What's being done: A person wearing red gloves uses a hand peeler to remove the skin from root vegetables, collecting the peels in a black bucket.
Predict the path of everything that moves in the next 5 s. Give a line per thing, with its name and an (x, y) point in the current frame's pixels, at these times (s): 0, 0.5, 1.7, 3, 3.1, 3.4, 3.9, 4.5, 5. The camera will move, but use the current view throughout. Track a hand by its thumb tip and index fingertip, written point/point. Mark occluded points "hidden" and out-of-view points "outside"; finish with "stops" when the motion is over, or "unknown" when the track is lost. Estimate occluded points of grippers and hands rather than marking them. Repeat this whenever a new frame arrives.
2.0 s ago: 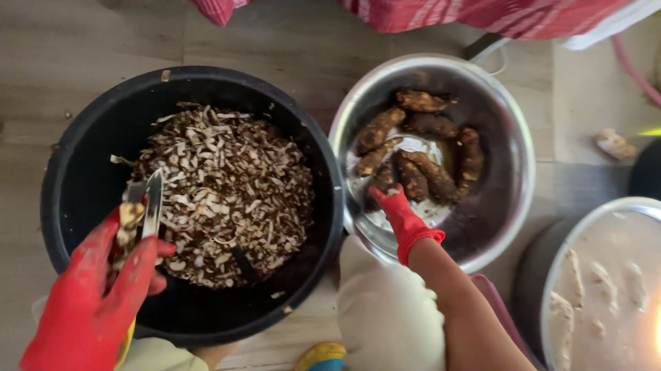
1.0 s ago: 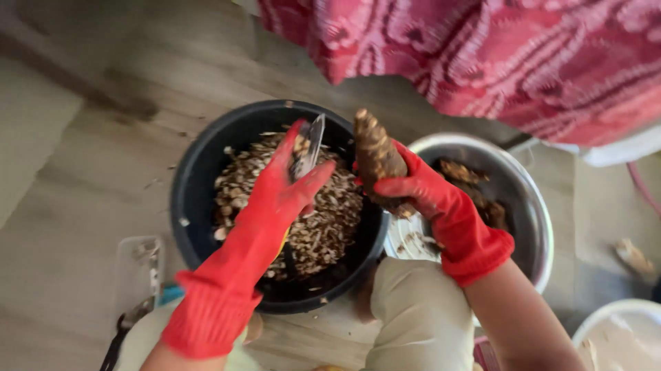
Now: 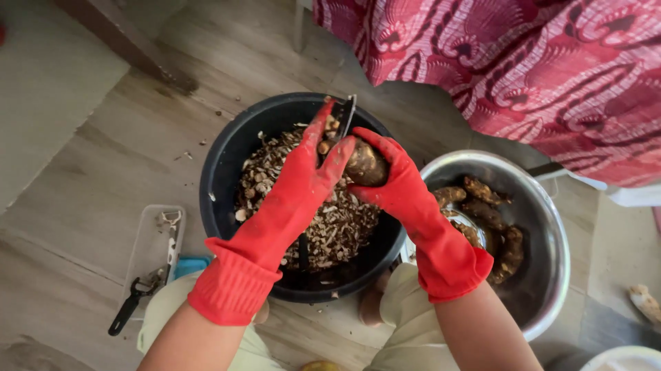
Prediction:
large brown taro root: (362, 163) (394, 140) (387, 158) (392, 156) (412, 146) (394, 143) (404, 143) (403, 139) (369, 154)
yellow-handled knife: (340, 132) (318, 120) (383, 147) (376, 148) (387, 152) (328, 182) (280, 207) (285, 192) (285, 192)
black-handled Y peeler: (303, 247) (303, 247) (303, 247) (303, 247) (303, 247) (303, 247) (303, 247) (304, 222) (344, 198)
left hand: (347, 140)/(324, 101) (312, 130)/(308, 81) (403, 181)/(387, 115) (381, 163)/(363, 126) (383, 160)/(368, 129) (295, 165)/(291, 168) (298, 226)/(286, 229) (306, 212)/(308, 206) (340, 215)/(330, 181)
right hand: (347, 189)/(352, 132) (414, 120)/(383, 124) (407, 141)/(372, 143) (424, 136)/(397, 135) (419, 124)/(401, 127) (420, 118)/(401, 127) (428, 122)/(399, 129) (424, 124)/(403, 128) (386, 141)/(372, 148)

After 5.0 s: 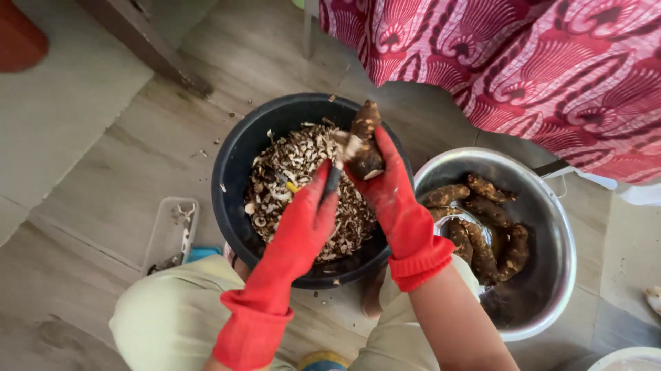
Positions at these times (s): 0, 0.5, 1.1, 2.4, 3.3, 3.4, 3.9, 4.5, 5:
large brown taro root: (364, 141) (347, 171) (358, 180) (334, 202) (379, 188) (393, 187) (385, 186) (332, 234) (356, 220)
black-handled Y peeler: (335, 173) (329, 205) (333, 199) (339, 189) (330, 220) (339, 227) (311, 230) (292, 240) (318, 206)
left hand: (333, 192)/(327, 163) (331, 212)/(326, 190) (312, 207)/(314, 202) (322, 200)/(318, 183) (307, 216)/(311, 207) (312, 223)/(317, 212) (307, 222)/(313, 212) (314, 222)/(319, 214) (325, 193)/(330, 168)
right hand: (379, 128)/(367, 136) (362, 162)/(346, 171) (377, 178)/(346, 179) (351, 186)/(333, 195) (413, 194)/(358, 176) (423, 194)/(368, 172) (418, 194)/(364, 175) (336, 262)/(334, 208) (381, 226)/(340, 207)

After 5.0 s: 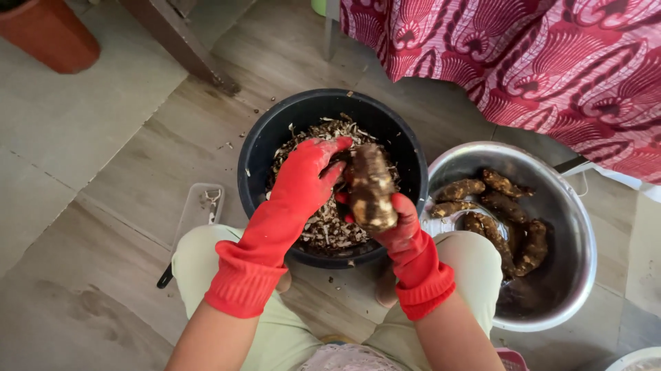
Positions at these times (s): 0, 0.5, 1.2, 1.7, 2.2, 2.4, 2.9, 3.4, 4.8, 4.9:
large brown taro root: (372, 188) (369, 187) (354, 193) (360, 190) (360, 187) (358, 188) (367, 185) (363, 189) (360, 180) (352, 183)
black-handled Y peeler: (339, 158) (339, 160) (330, 176) (332, 174) (335, 174) (337, 172) (337, 171) (327, 174) stops
left hand: (344, 165)/(349, 142) (343, 160)/(349, 145) (323, 158)/(326, 150) (301, 140)/(300, 134) (337, 149)/(328, 147) (332, 155)/(333, 153) (314, 155)/(320, 145) (333, 161)/(332, 160) (336, 186)/(329, 177) (331, 189)/(326, 176)
right hand: (395, 193)/(358, 177) (400, 187)/(352, 183) (367, 204)/(344, 182) (371, 199)/(352, 180) (374, 194)/(353, 181) (373, 191)/(348, 185) (393, 186)/(351, 184) (391, 184)/(347, 192) (373, 169)/(354, 179) (364, 168)/(351, 181)

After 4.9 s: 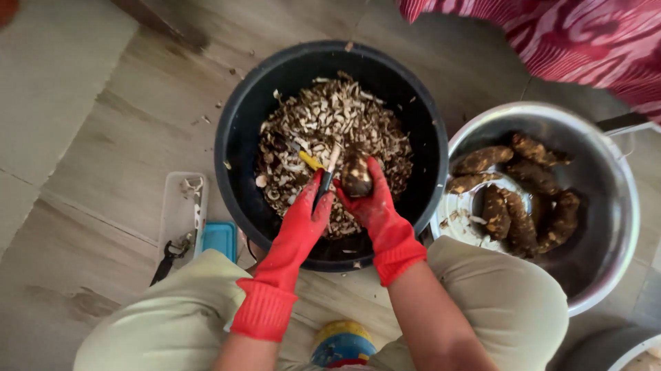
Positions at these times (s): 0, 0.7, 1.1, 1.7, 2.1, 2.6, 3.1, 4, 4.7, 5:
large brown taro root: (355, 174) (346, 189) (348, 192) (351, 196) (348, 186) (350, 188) (353, 193) (349, 194) (355, 189) (354, 190)
black-handled Y peeler: (327, 176) (340, 206) (336, 190) (340, 192) (340, 199) (341, 197) (344, 197) (343, 196) (346, 170) (347, 199)
left hand: (330, 197)/(323, 175) (338, 221)/(335, 206) (341, 190)/(335, 190) (343, 193)/(336, 194) (340, 214)/(336, 197) (341, 202)/(338, 196) (343, 199)/(341, 196) (341, 202)/(338, 200) (347, 170)/(344, 170) (344, 201)/(342, 195)
right hand: (370, 158)/(354, 170) (365, 182)/(339, 186) (368, 186)/(345, 185) (364, 184)/(344, 195) (370, 181)/(343, 187) (364, 178)/(344, 186) (365, 180)/(348, 190) (360, 194)/(350, 203) (367, 177)/(352, 186) (362, 179)/(351, 191)

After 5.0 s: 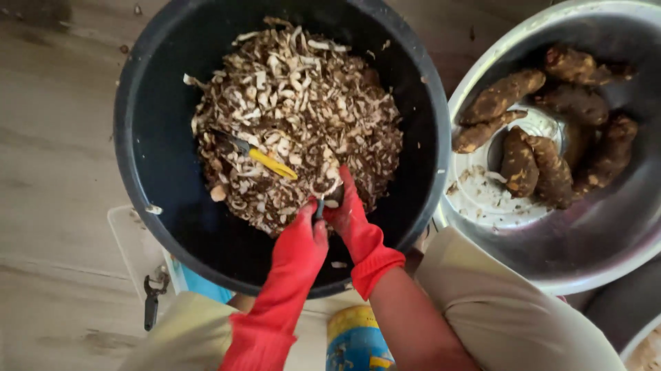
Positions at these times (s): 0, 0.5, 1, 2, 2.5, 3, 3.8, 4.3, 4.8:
black-handled Y peeler: (320, 204) (312, 199) (314, 179) (318, 200) (317, 163) (313, 172) (312, 168) (314, 172) (316, 158)
left hand: (317, 211)/(314, 198) (313, 205)/(312, 197) (317, 190)/(316, 184) (317, 209)/(317, 199) (315, 168)/(313, 164) (313, 175)/(311, 168) (314, 178)/(312, 170) (312, 174)/(309, 170) (325, 172)/(315, 167)

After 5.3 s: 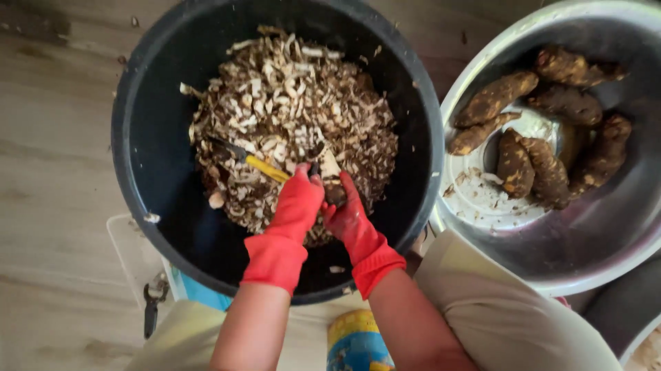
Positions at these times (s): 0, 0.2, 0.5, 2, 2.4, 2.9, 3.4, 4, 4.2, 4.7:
large brown taro root: (332, 178) (334, 169) (334, 170) (338, 176) (340, 178) (335, 182) (333, 181) (325, 168) (327, 152) (323, 198)
black-handled Y peeler: (314, 168) (318, 194) (312, 164) (321, 198) (317, 185) (314, 174) (321, 159) (300, 172) (291, 191) (259, 226)
left hand: (316, 175)/(312, 169) (318, 199)/(316, 190) (313, 178)/(310, 173) (324, 198)/(323, 191) (315, 183)/(314, 178) (310, 178)/(309, 170) (321, 163)/(313, 158) (301, 187)/(295, 174) (297, 221)/(279, 189) (272, 263)/(262, 209)
right hand: (342, 166)/(324, 183) (348, 167)/(328, 186) (348, 167)/(326, 187) (351, 169)/(333, 189) (355, 170)/(327, 188) (351, 173)/(331, 192) (347, 176)/(334, 187) (348, 159)/(320, 169) (354, 145)/(321, 152) (338, 180)/(320, 177)

